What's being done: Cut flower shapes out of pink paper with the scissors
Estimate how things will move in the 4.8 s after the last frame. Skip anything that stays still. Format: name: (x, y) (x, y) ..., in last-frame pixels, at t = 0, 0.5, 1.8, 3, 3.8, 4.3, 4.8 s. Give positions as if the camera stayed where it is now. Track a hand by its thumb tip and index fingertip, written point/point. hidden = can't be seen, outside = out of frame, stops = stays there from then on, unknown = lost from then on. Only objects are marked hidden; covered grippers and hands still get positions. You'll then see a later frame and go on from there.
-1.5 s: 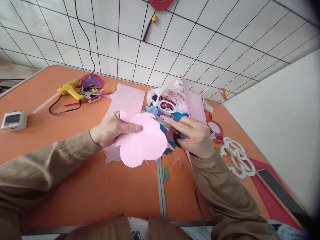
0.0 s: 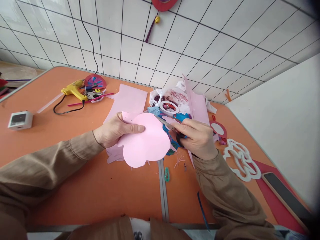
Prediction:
pink paper flower cutout: (145, 139) (144, 140) (139, 146) (145, 162) (145, 145) (145, 147) (145, 154)
black-handled scissors: (173, 129) (171, 148) (138, 185) (133, 181) stops
left hand: (148, 128)/(149, 123) (148, 129)/(150, 124) (148, 140)/(151, 129) (154, 157)/(153, 153) (146, 144)/(150, 139) (149, 142)/(148, 136) (150, 147)/(150, 141)
right hand: (174, 127)/(168, 128) (162, 147)/(161, 142) (142, 193)/(148, 183) (153, 149)/(170, 153) (157, 137)/(170, 148) (154, 140)/(159, 148) (161, 135)/(166, 147)

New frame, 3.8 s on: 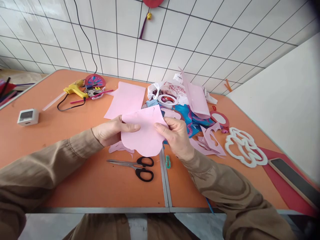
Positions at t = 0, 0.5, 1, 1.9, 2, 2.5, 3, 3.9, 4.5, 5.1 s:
pink paper flower cutout: (143, 131) (143, 134) (144, 139) (140, 126) (140, 125) (140, 121) (137, 118) (139, 123) (139, 130) (140, 133)
black-handled scissors: (134, 166) (134, 166) (134, 166) (134, 166) (134, 166) (133, 173) (166, 150) (168, 126) (165, 126) (163, 128)
left hand: (143, 127)/(148, 126) (147, 126)/(146, 123) (147, 131)/(148, 127) (141, 119)/(141, 116) (141, 119)/(141, 116) (140, 115)/(141, 111) (138, 113)/(140, 109) (140, 115)/(140, 112) (144, 121)/(143, 119) (147, 125)/(145, 123)
right hand: (154, 123)/(168, 133) (152, 126)/(157, 134) (158, 121)/(164, 132) (149, 147)/(153, 150) (147, 165)/(149, 165) (149, 174)/(139, 170) (171, 183)/(160, 162) (180, 135)/(165, 131) (174, 137)/(172, 139) (175, 139)/(171, 141)

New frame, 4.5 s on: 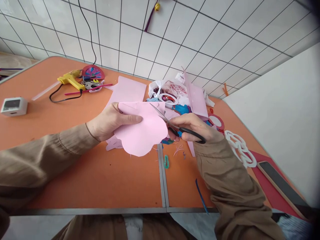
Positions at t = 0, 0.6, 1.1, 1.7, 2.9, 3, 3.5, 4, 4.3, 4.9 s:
left hand: (148, 119)/(145, 117) (151, 123)/(147, 121) (149, 123)/(149, 121) (148, 125)/(149, 120) (149, 123)/(147, 122) (149, 123)/(145, 123) (148, 124)/(150, 121) (151, 123)/(152, 120) (152, 123)/(154, 117) (151, 123)/(155, 117)
right hand: (179, 138)/(174, 139) (180, 140)/(173, 141) (176, 142)/(171, 141) (170, 142)/(164, 137) (171, 142)/(167, 139) (170, 143)/(167, 139) (175, 140)/(162, 137) (170, 138)/(158, 133) stops

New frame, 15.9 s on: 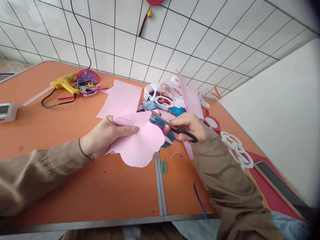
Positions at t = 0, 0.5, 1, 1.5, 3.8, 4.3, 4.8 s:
pink paper flower cutout: (137, 139) (137, 138) (142, 136) (141, 133) (140, 148) (135, 144) (135, 142)
black-handled scissors: (170, 125) (175, 118) (151, 111) (148, 109) hidden (144, 173) (141, 169)
left hand: (147, 129)/(142, 130) (144, 128)/(144, 130) (141, 125)/(145, 118) (140, 124)/(141, 121) (146, 134)/(148, 130) (144, 134)/(144, 133) (142, 133)/(143, 129)
right hand: (175, 139)/(166, 134) (177, 131)/(167, 126) (149, 139)/(143, 135) (148, 143)/(149, 144) unknown

